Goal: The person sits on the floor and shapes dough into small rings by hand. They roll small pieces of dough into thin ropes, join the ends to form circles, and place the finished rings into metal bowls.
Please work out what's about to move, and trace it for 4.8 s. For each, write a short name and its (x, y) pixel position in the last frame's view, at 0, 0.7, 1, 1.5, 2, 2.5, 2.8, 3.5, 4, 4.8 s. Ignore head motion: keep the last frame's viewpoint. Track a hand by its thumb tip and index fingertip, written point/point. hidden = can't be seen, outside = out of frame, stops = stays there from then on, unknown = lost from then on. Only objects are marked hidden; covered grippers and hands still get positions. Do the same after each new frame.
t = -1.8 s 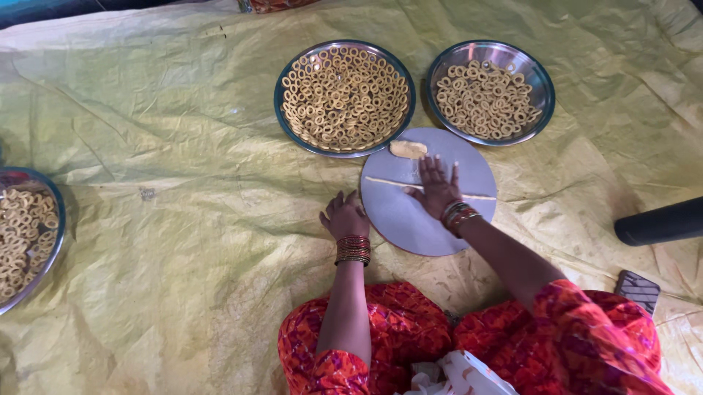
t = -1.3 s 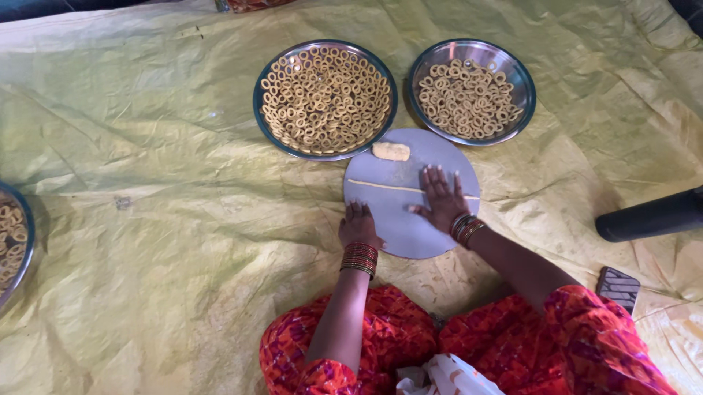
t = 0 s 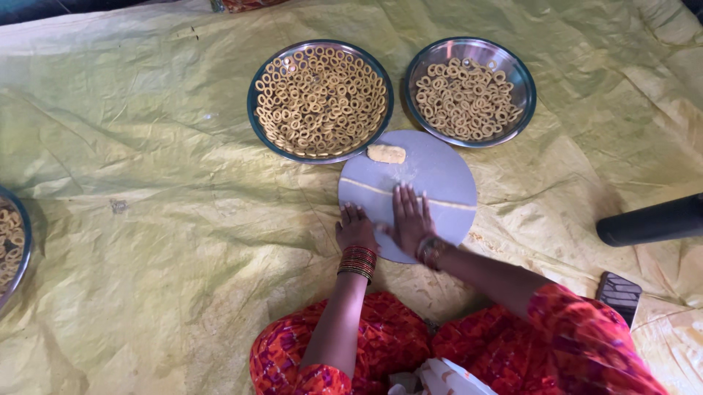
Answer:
thin dough rope: (408, 197) (402, 208) (406, 186) (407, 189) (408, 197) (406, 196) (406, 196) (407, 198) (441, 207) (429, 223)
left hand: (378, 237)/(357, 201) (375, 242)/(355, 201) (377, 247)/(356, 202) (375, 247)/(355, 202) (376, 240)/(356, 203) (354, 203)/(350, 188) (351, 202)/(350, 193) (347, 207)/(349, 205) (413, 223)/(412, 218) (393, 207)/(389, 198)
right hand: (379, 227)/(399, 187) (398, 255)/(411, 214) (420, 204)/(444, 170) (429, 212)/(452, 178) (450, 226)/(473, 187) (419, 230)/(438, 193) (414, 247)/(431, 209) (442, 234)/(454, 195) (427, 245)/(426, 210) (411, 224)/(407, 213)

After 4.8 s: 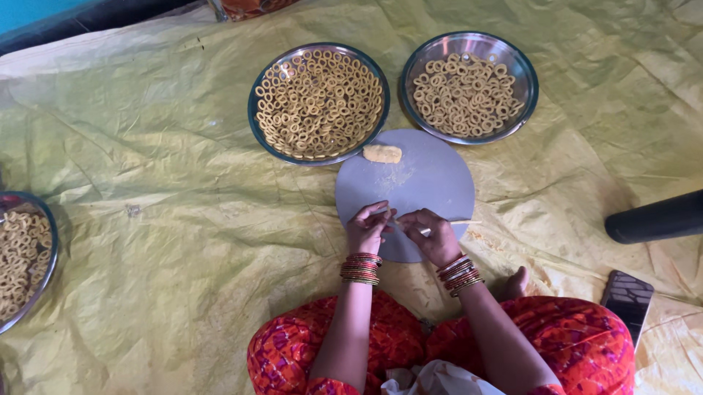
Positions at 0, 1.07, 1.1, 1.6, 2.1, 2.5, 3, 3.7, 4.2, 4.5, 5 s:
thin dough rope: (426, 228) (428, 226) (428, 226) (424, 225) (419, 230) (436, 218) (436, 221) (409, 234) (418, 227) (422, 223) (413, 222)
left hand: (389, 212)/(386, 203) (398, 222)/(397, 209) (398, 222)/(398, 209) (397, 226)/(398, 214) (397, 221)/(399, 209) (400, 221)/(404, 205) (394, 222)/(398, 213) (389, 221)/(388, 217) (390, 216)/(388, 206) (392, 217)/(392, 206) (368, 204)/(367, 198)
right hand: (405, 230)/(401, 219) (408, 226)/(408, 215) (408, 225)/(409, 216) (426, 214)/(419, 202) (419, 219)/(412, 204) (416, 219)/(405, 220) (417, 230)/(410, 225) (408, 215)/(407, 202) (404, 229)/(399, 216) (406, 229)/(403, 210) (391, 223)/(389, 212)

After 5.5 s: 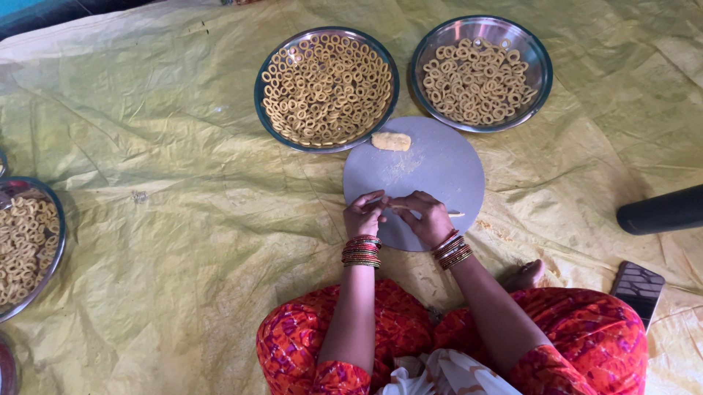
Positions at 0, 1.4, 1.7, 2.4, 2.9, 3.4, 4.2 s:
thin dough rope: (420, 211) (408, 186) (408, 186) (415, 195) (406, 200) (393, 197) (396, 205)
left hand: (387, 197)/(383, 192) (390, 202)/(393, 189) (394, 206)/(395, 193) (386, 203)/(385, 197) (391, 206)/(393, 198) (371, 193)/(372, 186) (388, 207)/(387, 198)
right hand: (397, 213)/(391, 200) (413, 198)/(401, 199) (413, 206)/(405, 205) (417, 201)/(416, 191) (411, 195)/(403, 191) (397, 208)/(397, 202) (396, 208)/(393, 201)

